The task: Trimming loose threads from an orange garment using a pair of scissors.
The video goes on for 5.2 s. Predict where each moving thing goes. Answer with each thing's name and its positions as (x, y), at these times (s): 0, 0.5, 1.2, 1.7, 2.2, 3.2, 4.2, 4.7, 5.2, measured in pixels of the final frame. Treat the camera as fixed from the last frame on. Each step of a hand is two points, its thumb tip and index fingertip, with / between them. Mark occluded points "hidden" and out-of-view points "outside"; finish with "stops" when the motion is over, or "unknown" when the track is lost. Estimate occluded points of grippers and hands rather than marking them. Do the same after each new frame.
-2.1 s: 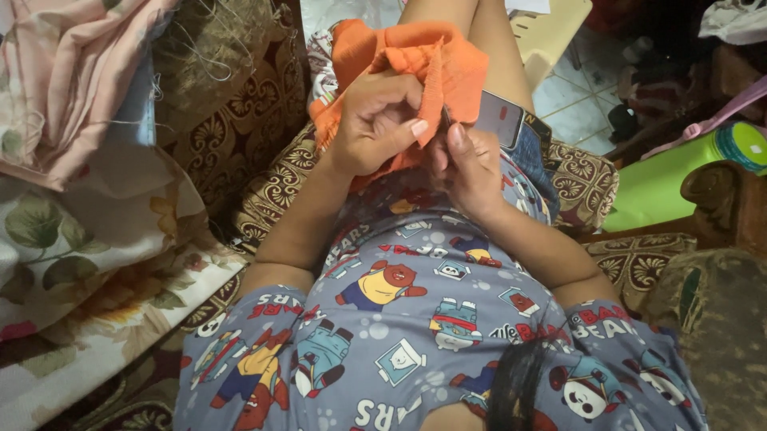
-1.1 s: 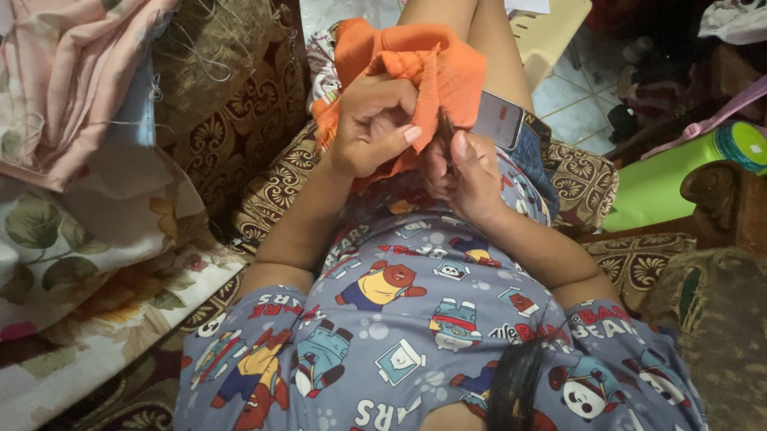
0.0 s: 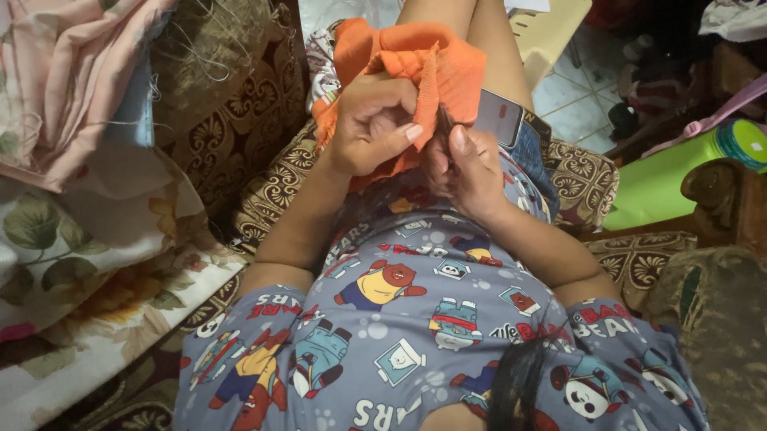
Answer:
orange garment: (422, 72) (419, 73) (416, 77) (414, 81) (414, 80) (396, 123) (375, 140) (358, 140) (375, 102)
small thread snips with pink handle: (443, 123) (443, 124) (442, 131) (443, 131) (440, 135) hidden (465, 110) (430, 129) (453, 111)
left hand: (421, 129)/(403, 129) (421, 132)/(412, 140) (417, 141)/(409, 145) (418, 150)/(400, 148) (411, 152)/(414, 150) (414, 59)/(398, 57) (383, 104)/(406, 88) (361, 86)/(375, 81) (368, 58)/outside
right hand: (458, 134)/(442, 174) (459, 134)/(442, 176) (455, 140)/(443, 179) (455, 140)/(445, 180) (451, 141)/(444, 181) (581, 259)/(499, 235) (412, 148)/(446, 141) (391, 161)/(425, 150) (403, 145)/(439, 145)

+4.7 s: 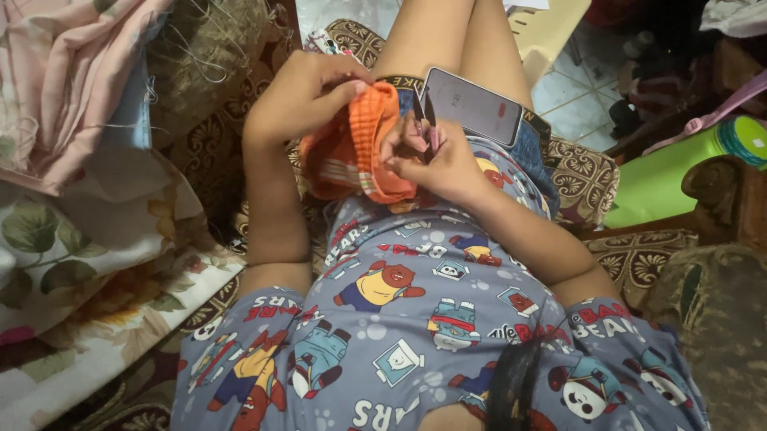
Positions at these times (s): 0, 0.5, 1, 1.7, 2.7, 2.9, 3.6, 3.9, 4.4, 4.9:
orange garment: (357, 141) (374, 103) (397, 109) (401, 112) (378, 88) (389, 91) (413, 109) (414, 107) (393, 122) (407, 98)
small thread snips with pink handle: (429, 129) (452, 111) (472, 103) (481, 116) (482, 110) (476, 107) (496, 109) (503, 122) (477, 128) (493, 100)
left hand: (360, 87)/(374, 81) (366, 59)/outside (396, 66)/(350, 10) (391, 81)/(434, 73) (365, 46)/outside (376, 49)/(394, 3) (422, 88)/(446, 55) (403, 87)/(406, 95) (420, 89)/(398, 89) (442, 109)/(404, 95)
right hand: (391, 161)/(425, 151) (402, 146)/(439, 145) (418, 135)/(451, 133) (429, 146)/(461, 151) (403, 132)/(456, 140) (401, 128)/(446, 136) (419, 121)/(472, 127) (429, 116)/(476, 130) (419, 127)/(451, 136) (428, 110)/(466, 116)

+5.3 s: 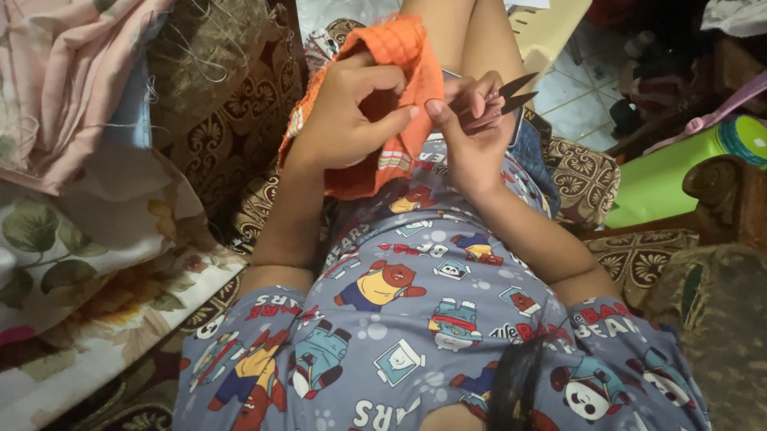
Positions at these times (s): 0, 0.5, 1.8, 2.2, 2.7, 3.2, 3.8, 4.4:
orange garment: (405, 96) (400, 90) (395, 77) (403, 72) (413, 85) (411, 96) (414, 90) (407, 79)
small thread snips with pink handle: (497, 103) (512, 93) (433, 121) (435, 112) (501, 85) (498, 97) (505, 92) (441, 117)
left hand: (413, 107)/(383, 111) (411, 108)/(400, 113) (425, 79)/(397, 87) (425, 82)/(397, 95) (428, 104)/(399, 111) (413, 107)/(393, 104) (433, 103)/(389, 110) (411, 93)/(388, 108)
right hand: (432, 101)/(470, 113) (447, 89)/(487, 101) (445, 103)/(413, 143) (454, 95)/(417, 137) (435, 103)/(469, 100) (444, 97)/(450, 94) (459, 91)/(463, 90) (459, 106)/(427, 149)

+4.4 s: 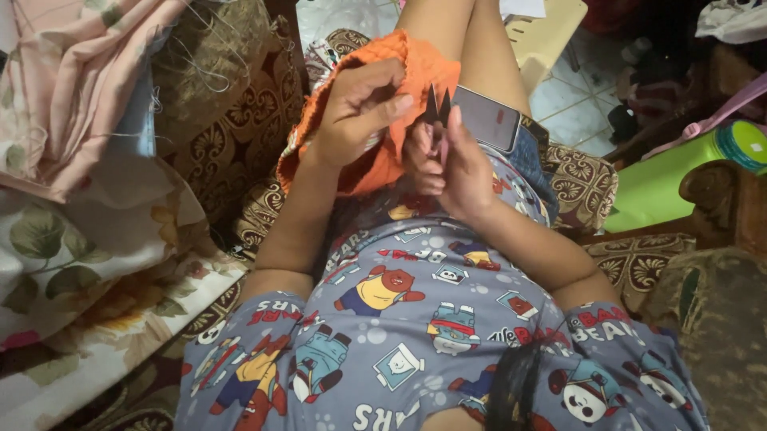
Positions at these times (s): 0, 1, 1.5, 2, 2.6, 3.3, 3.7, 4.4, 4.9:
orange garment: (405, 86) (409, 86) (408, 93) (410, 97) (410, 98) (409, 101) (406, 108) (419, 112) (410, 125)
small thread snips with pink handle: (439, 123) (435, 122) (433, 121) (432, 121) (432, 122) (429, 119) (507, 112) (516, 106) (506, 112)
left hand: (409, 99)/(387, 114) (408, 100)/(386, 113) (409, 108)/(385, 120) (411, 114)/(379, 126) (403, 109)/(384, 120) (401, 117)/(376, 124) (404, 124)/(374, 130) (401, 96)/(419, 104) (414, 107)/(404, 104)
right hand: (457, 112)/(426, 155) (448, 118)/(432, 152) (443, 123)/(431, 156) (439, 121)/(436, 158) (443, 125)/(433, 161) (438, 125)/(439, 161) (449, 123)/(476, 138) (449, 104)/(488, 119) (434, 108)/(472, 124)

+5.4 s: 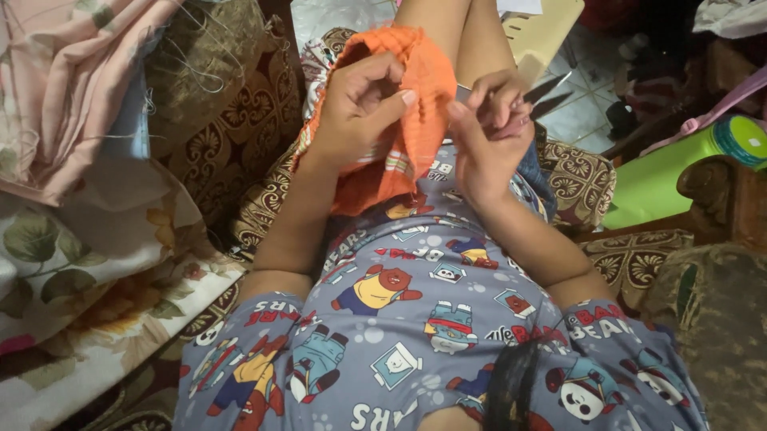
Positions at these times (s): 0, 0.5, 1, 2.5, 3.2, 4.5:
orange garment: (405, 114) (401, 102) (402, 105) (401, 86) (405, 91) (404, 94)
small thread snips with pink handle: (527, 105) (438, 119) (428, 126) stops
left hand: (414, 93)/(394, 101) (404, 75)/(399, 92) (407, 76)/(402, 90) (417, 96)/(393, 107) (403, 99)/(392, 104) (404, 103)/(388, 111)
right hand: (453, 106)/(494, 123) (455, 104)/(426, 148) (438, 113)/(422, 152) (450, 115)/(404, 145) (445, 117)/(417, 152) (443, 118)/(422, 153)

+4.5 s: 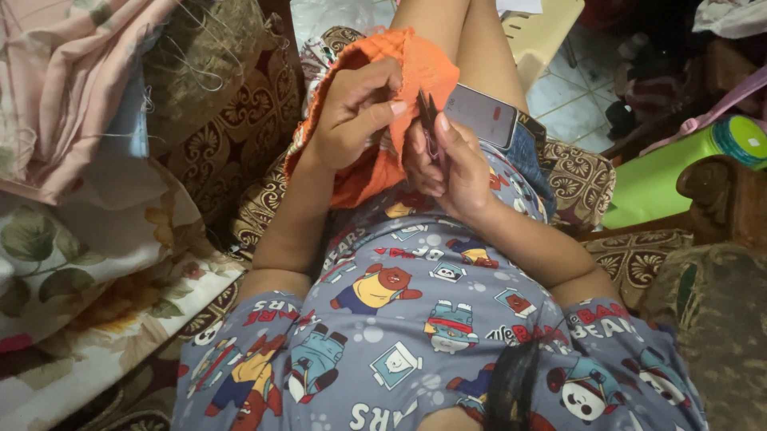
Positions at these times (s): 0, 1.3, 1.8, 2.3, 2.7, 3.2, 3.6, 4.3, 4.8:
orange garment: (404, 93) (403, 96) (400, 96) (403, 96) (403, 99) (403, 99) (405, 101) (401, 115) (395, 121)
left hand: (403, 102)/(388, 110) (397, 106)/(381, 110) (391, 103)/(378, 108) (397, 106)/(380, 110) (399, 112)/(383, 114) (394, 113)/(382, 113) (394, 115)/(381, 115) (420, 87)/(396, 97) (416, 97)/(387, 109)
right hand: (442, 117)/(422, 152) (440, 118)/(422, 151) (443, 120)/(426, 153) (439, 117)/(424, 153) (432, 117)/(428, 151) (431, 119)/(429, 155) (434, 121)/(430, 155) (430, 117)/(426, 148) (426, 117)/(424, 148)

